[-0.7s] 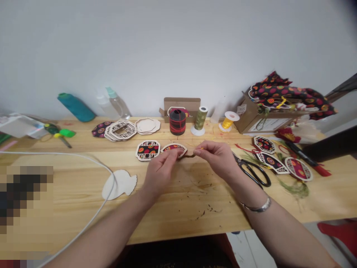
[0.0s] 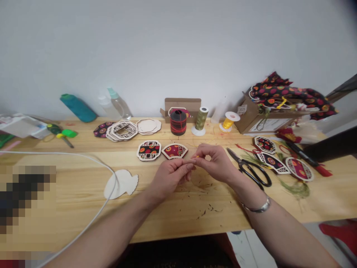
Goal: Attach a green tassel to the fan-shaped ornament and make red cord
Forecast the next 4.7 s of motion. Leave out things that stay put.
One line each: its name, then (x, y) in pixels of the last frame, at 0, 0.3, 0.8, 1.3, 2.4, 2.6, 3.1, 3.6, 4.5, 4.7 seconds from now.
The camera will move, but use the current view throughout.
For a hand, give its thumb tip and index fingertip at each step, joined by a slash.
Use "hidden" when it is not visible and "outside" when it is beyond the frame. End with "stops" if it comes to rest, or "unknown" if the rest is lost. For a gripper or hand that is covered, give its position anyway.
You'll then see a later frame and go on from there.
thin dark cord with yellow end: (194, 161) (192, 159) (192, 159) (192, 160) (178, 150) (177, 149) (176, 149) (176, 149) (172, 149) (173, 150)
black scissors: (250, 169) (250, 169) (250, 169) (250, 169) (244, 168) (250, 161) (256, 163) stops
left hand: (194, 164)/(196, 169) (189, 158)/(194, 167) (192, 161)/(193, 167) (192, 162)/(193, 166) (180, 152)/(181, 159) (178, 151)/(180, 159) (177, 151)/(178, 158) (178, 151)/(180, 155) (174, 148)/(178, 152) (173, 147)/(177, 152)
right hand: (190, 159)/(193, 165) (190, 158)/(193, 163) (189, 158)/(193, 164) (190, 158)/(193, 163) (248, 174)/(247, 170) (255, 168)/(256, 169) (202, 144)/(199, 143) (238, 148)/(233, 149) outside unknown

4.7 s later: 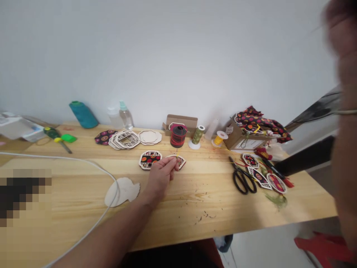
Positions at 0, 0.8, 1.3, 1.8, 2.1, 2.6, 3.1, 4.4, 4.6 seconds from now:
thin dark cord with yellow end: (178, 159) (185, 164) (186, 164) (186, 163) (185, 165) (193, 172) (187, 164) (190, 164) (190, 163)
left hand: (179, 157)/(181, 161) (187, 163)/(188, 167) (188, 167)/(187, 171) (188, 166)/(188, 170) (188, 165)/(188, 170) (193, 173)/(194, 178) (188, 166)/(189, 170) (190, 168)/(191, 172) (190, 169)/(191, 173)

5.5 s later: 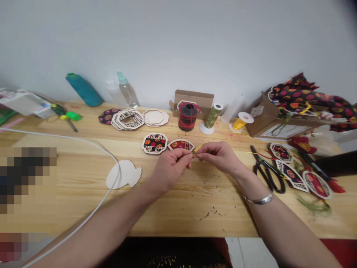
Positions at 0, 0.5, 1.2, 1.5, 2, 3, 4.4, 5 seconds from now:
thin dark cord with yellow end: (194, 153) (191, 151) (203, 162) (196, 152) (192, 153) (191, 154) (191, 154) (195, 161)
left hand: (193, 155)/(194, 163) (189, 154)/(190, 164) (198, 165)/(202, 170) (193, 156)/(196, 162) (189, 156)/(192, 163) (189, 156)/(194, 160) (189, 155)/(192, 162) (195, 163)/(194, 174)
right hand: (197, 156)/(195, 158) (195, 161)/(191, 164) (203, 154)/(201, 157) (198, 154)/(196, 158) (195, 161)/(190, 164) (195, 164)/(193, 169) (194, 160)/(193, 166) (203, 157)/(196, 160)

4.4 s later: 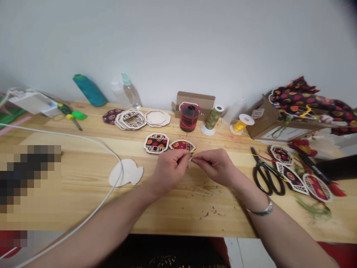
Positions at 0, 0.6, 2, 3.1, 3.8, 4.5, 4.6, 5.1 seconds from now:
thin dark cord with yellow end: (192, 154) (196, 161) (194, 151) (196, 151) (189, 152) (196, 159) (201, 162) (191, 151)
left hand: (190, 155)/(193, 161) (196, 163)/(195, 174) (195, 154)/(195, 161) (195, 155)/(195, 162) (187, 150)/(188, 159) (197, 163)/(195, 174) (199, 166)/(198, 175) (188, 151)/(189, 162)
right hand: (195, 160)/(194, 166) (204, 157)/(197, 160) (195, 151)/(195, 154) (196, 153)/(196, 156) (192, 158)/(189, 159) (201, 157)/(196, 162) (203, 154)/(198, 159) (198, 158)/(191, 159)

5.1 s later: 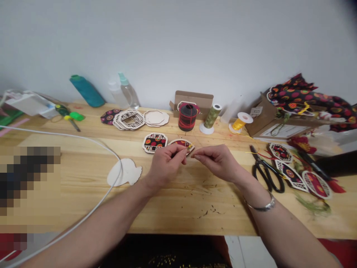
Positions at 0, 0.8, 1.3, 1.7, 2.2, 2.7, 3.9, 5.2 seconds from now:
thin dark cord with yellow end: (189, 150) (201, 158) (189, 152) (189, 153) (199, 160) (193, 152) (190, 154) (193, 151)
left hand: (186, 150)/(187, 162) (197, 161)/(198, 170) (187, 151)/(190, 158) (187, 151)/(189, 160) (197, 162)/(196, 172) (192, 155)/(192, 164) (189, 156)/(189, 162) (192, 155)/(191, 165)
right hand: (197, 157)/(190, 158) (200, 152)/(195, 155) (195, 157)/(188, 160) (195, 160)/(189, 163) (198, 153)/(194, 156) (196, 155)/(193, 155) (196, 161)/(195, 165) (192, 152)/(193, 153)

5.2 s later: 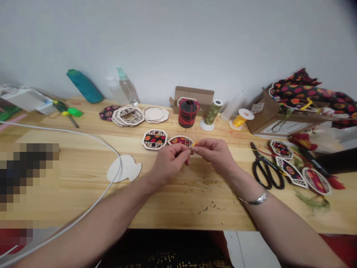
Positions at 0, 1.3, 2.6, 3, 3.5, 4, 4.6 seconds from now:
thin dark cord with yellow end: (192, 147) (196, 148) (193, 146) (188, 144) (187, 145) (188, 144) (199, 157)
left hand: (192, 151)/(191, 161) (196, 148)/(198, 157) (192, 151)/(194, 156) (189, 146)/(189, 151) (188, 145)/(188, 153) (187, 145)/(188, 151) (198, 160)/(198, 170)
right hand: (191, 148)/(193, 149) (196, 152)/(196, 154) (192, 147)/(193, 149) (191, 149)/(190, 151) (192, 152)/(188, 153) (194, 152)/(190, 156) (200, 150)/(196, 155)

